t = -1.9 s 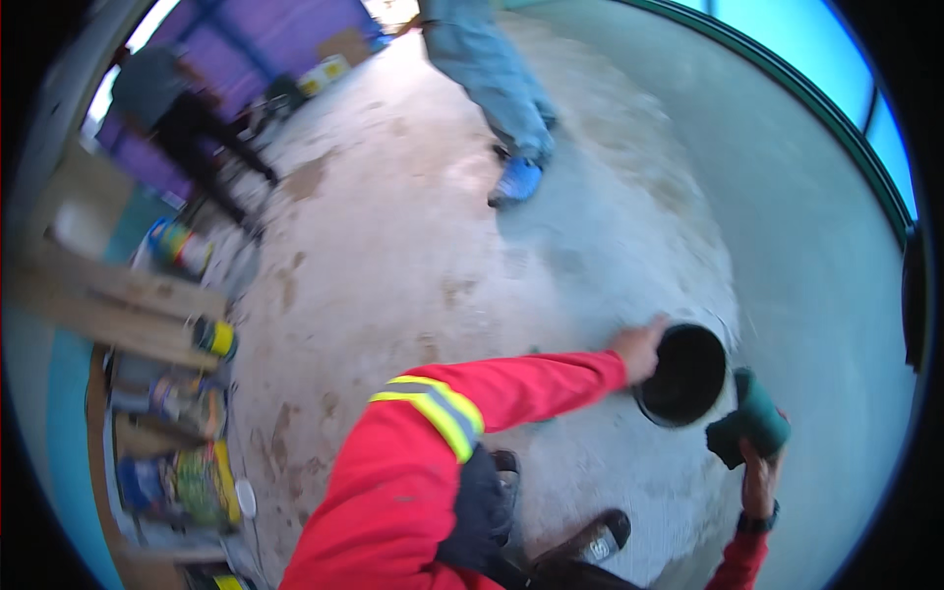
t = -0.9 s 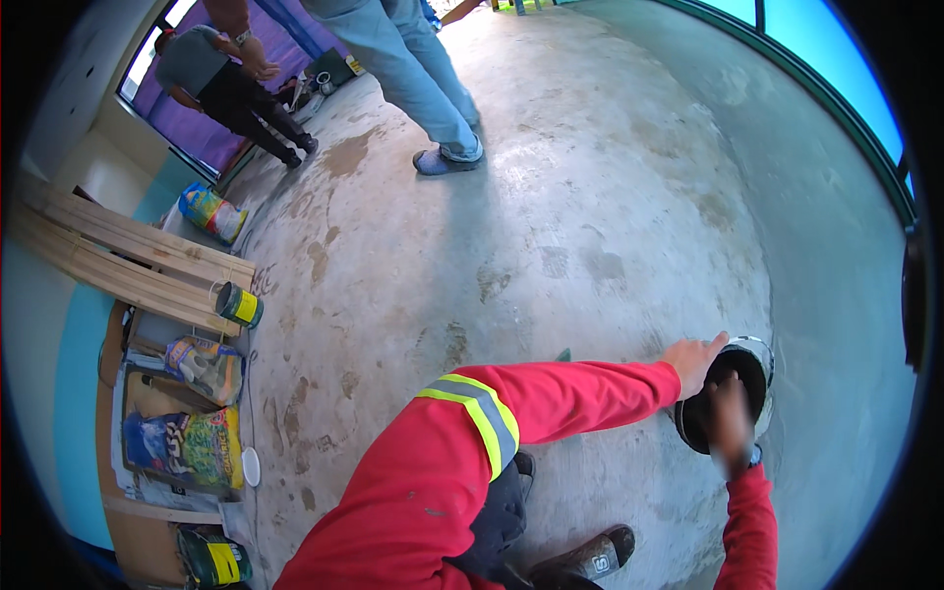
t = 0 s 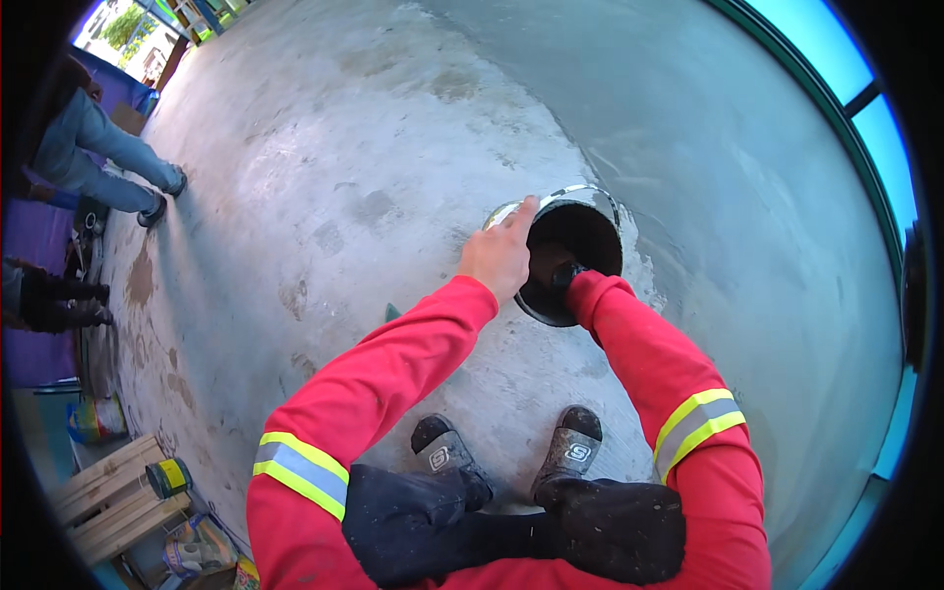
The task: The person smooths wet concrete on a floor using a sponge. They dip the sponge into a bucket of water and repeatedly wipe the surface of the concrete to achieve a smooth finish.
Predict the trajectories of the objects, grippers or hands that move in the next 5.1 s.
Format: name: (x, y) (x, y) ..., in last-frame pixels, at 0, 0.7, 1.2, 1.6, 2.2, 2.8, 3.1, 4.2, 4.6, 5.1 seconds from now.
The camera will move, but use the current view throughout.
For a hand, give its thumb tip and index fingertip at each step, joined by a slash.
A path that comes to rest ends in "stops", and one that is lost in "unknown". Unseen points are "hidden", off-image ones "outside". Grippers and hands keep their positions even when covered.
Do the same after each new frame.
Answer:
black bucket with wire handle: (565, 261) (553, 264) (553, 272) (548, 258) (524, 258) (509, 257) (502, 251) (500, 244) (504, 243) (510, 254)
folded green sponge: hidden hidden (530, 285) (512, 266) (488, 242) (619, 232) (666, 231) (648, 238) (672, 423) (647, 216)
left hand: (513, 244)/(528, 198) (503, 236)/(515, 191) (519, 246)/(529, 201) (506, 242)/(506, 196) (476, 232)/(487, 191) (461, 228)/(475, 189) (457, 221)/(468, 182) (452, 216)/(456, 178) (459, 213)/(466, 176) (459, 225)/(467, 184)
right hand: (527, 275)/(522, 253) (558, 271)/(550, 223) (537, 301)/(529, 257) (515, 275)/(512, 238) (502, 261)/(505, 261) (611, 252)/(623, 215) (658, 250)/(665, 224) (668, 241)/(654, 227) (683, 435)/(678, 420) (668, 226)/(655, 204)

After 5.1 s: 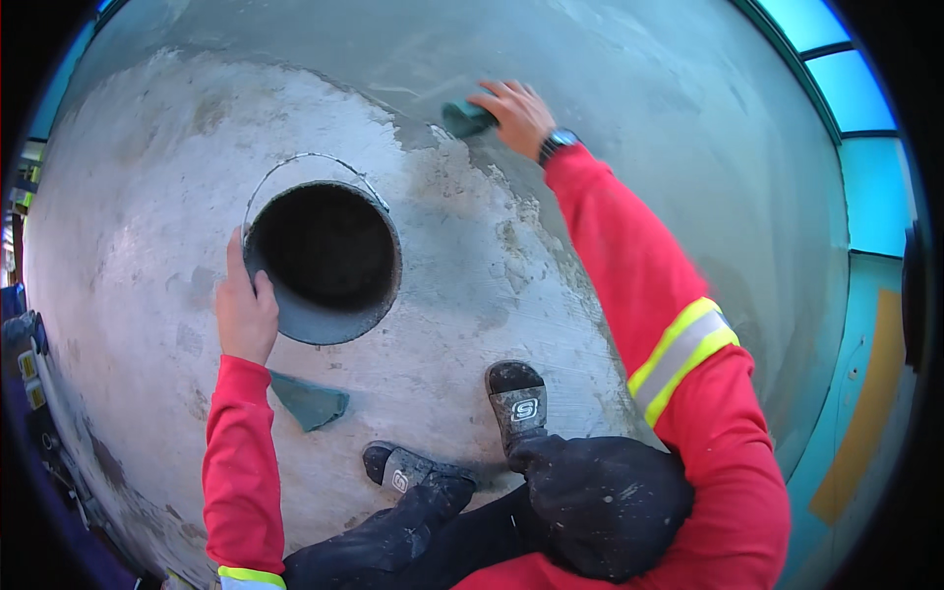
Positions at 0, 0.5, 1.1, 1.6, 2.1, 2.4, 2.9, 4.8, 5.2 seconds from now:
folded green sponge: (469, 117) (570, 266) (447, 103) (582, 296) (627, 328) (506, 189) (452, 126) (447, 182) (447, 136)
right hand: (501, 115)/(473, 99) (597, 271)/(573, 256) (481, 98)/(453, 86) (606, 302)/(584, 287) (623, 325)/(642, 324) (487, 203)/(508, 194) (477, 134)/(461, 119) (475, 172)/(455, 159) (460, 148)/(460, 133)

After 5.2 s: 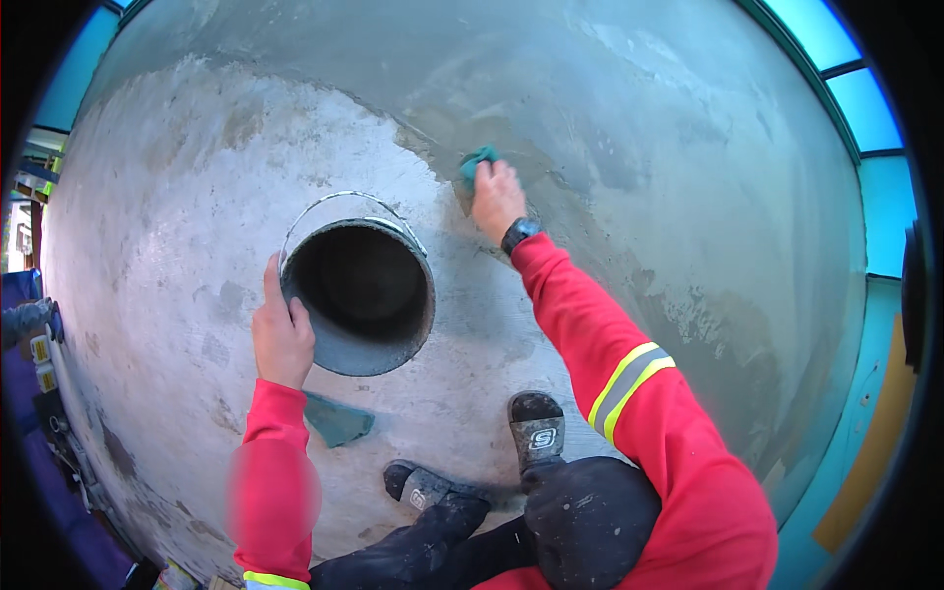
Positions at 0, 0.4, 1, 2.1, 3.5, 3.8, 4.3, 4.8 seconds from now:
folded green sponge: (478, 168) (521, 127) (498, 131) (643, 385) (542, 221) (386, 104) (429, 170) (470, 184)
right hand: (491, 181)/(491, 166) (522, 144)/(525, 127) (504, 149)/(504, 136) (662, 385)/(648, 376) (554, 196)/(523, 197) (414, 94)/(378, 82) (452, 158)/(428, 155) (464, 168)/(455, 168)

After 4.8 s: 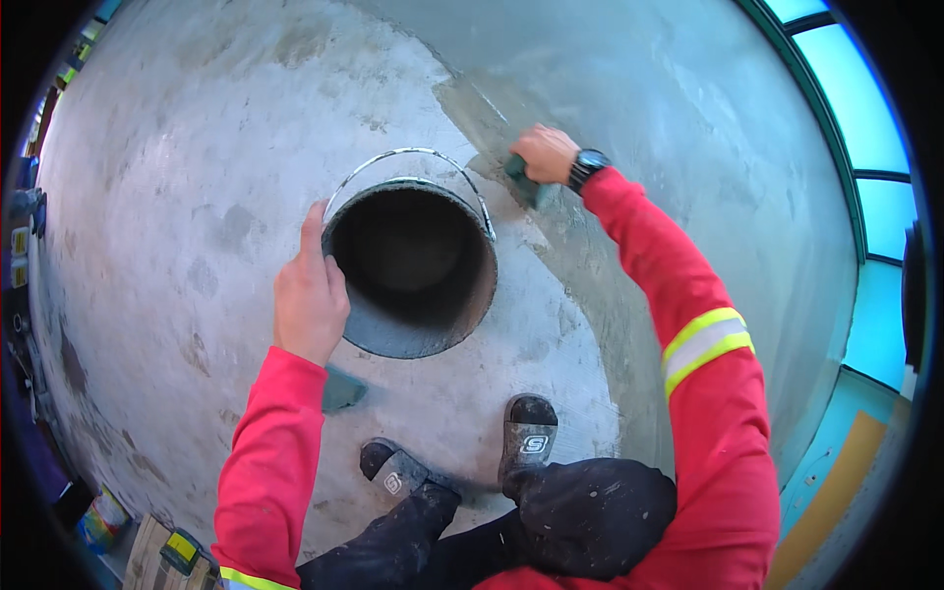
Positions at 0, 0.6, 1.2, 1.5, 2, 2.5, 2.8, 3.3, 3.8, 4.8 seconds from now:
black bucket with wire handle: (409, 268) (403, 258) (399, 254) (392, 251) (398, 257) (405, 256) (380, 229) (388, 234) (499, 277) (393, 261)
folded green sponge: (527, 177) (473, 111) (617, 358) (622, 338) (440, 47) (549, 176) (615, 349) (611, 337) hidden hidden
left hand: (323, 262)/(317, 199) (319, 254)/(313, 193) (315, 245)/(310, 184) (313, 237)/(310, 177) (312, 254)/(304, 192) (322, 248)/(313, 189) (303, 221)/(301, 165) (313, 228)/(306, 175) (351, 277)/(349, 212) (321, 252)/(322, 193)
right hand: (526, 159)/(515, 156) (498, 109)/(472, 94) (639, 359)/(624, 339) (642, 326)/(632, 316) (463, 39)/(446, 27) (582, 188)/(552, 167) (637, 364)/(623, 342) (619, 355)/(638, 326) (360, 249)/(354, 229) (344, 253)/(342, 237)

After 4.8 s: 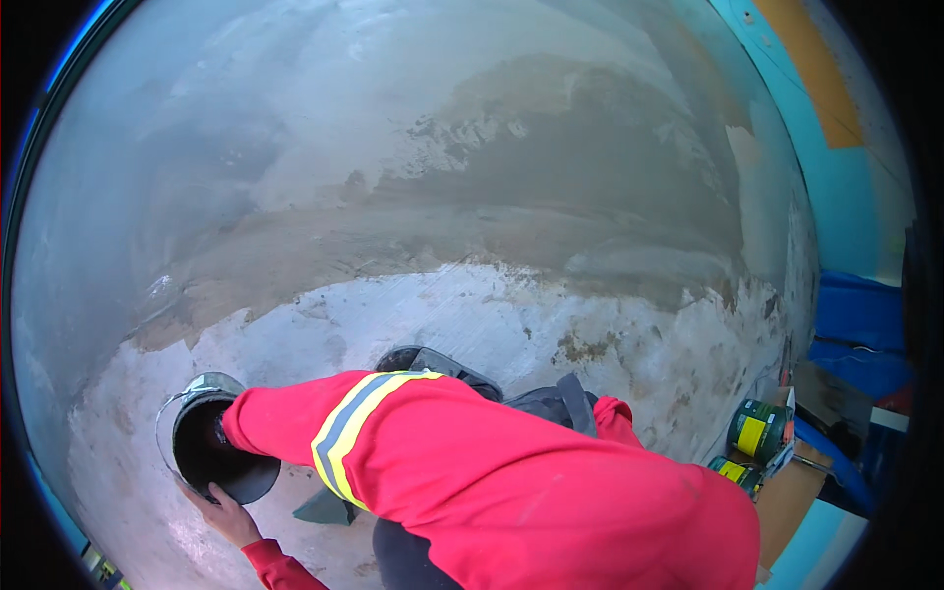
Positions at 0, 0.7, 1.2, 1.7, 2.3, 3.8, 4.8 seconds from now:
black bucket with wire handle: (224, 441) (221, 439) (224, 435) (219, 432) (226, 441) (200, 469) (200, 469)
triangular green sponge piece: (326, 507) (326, 507) (326, 507) (326, 507) (326, 507) (323, 521) outside
left hand: (207, 483)/(176, 470) (207, 479)/(173, 465) (218, 473)/(179, 456) (223, 453)/(181, 438) (221, 447)/(183, 437) (339, 495)/(322, 496) (391, 568)/(396, 576)
right hand: (249, 442)/(244, 435) (251, 441)/(241, 432) (259, 418)/(245, 409) (232, 406)/(213, 391) (227, 406)/(206, 396) (207, 441)/(179, 451) (214, 437)/(186, 443)

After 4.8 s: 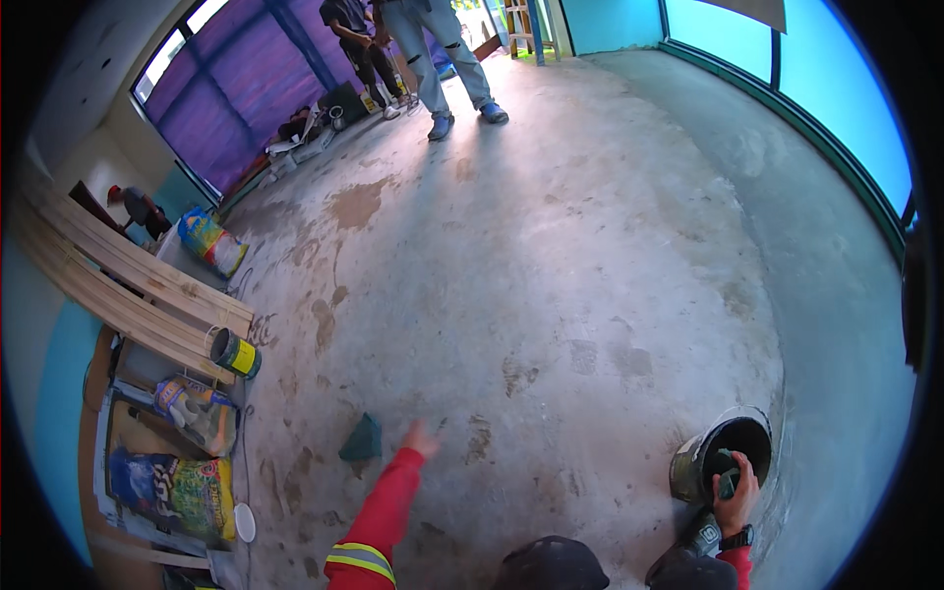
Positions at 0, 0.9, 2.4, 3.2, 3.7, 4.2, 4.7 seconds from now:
black bucket with wire handle: (723, 460) (700, 445) (741, 339) (709, 328) (715, 327) (713, 329) (719, 324)
folded green sponge: (727, 473) (774, 455) (725, 375) (772, 307) (770, 444) (772, 296) (764, 462)
left hand: (443, 431)/(426, 417) (647, 442)/(651, 425) (702, 313)/(709, 303) (668, 309)/(670, 295) (673, 310)/(674, 296) (672, 308)/(671, 294) (675, 307)/(679, 297)
right hand: (718, 476)/(735, 449) (787, 452)/(788, 439) (725, 386)/(736, 357) (786, 321)/(786, 298) (784, 444)/(778, 436) (784, 304)/(779, 287) (771, 476)/(768, 457)

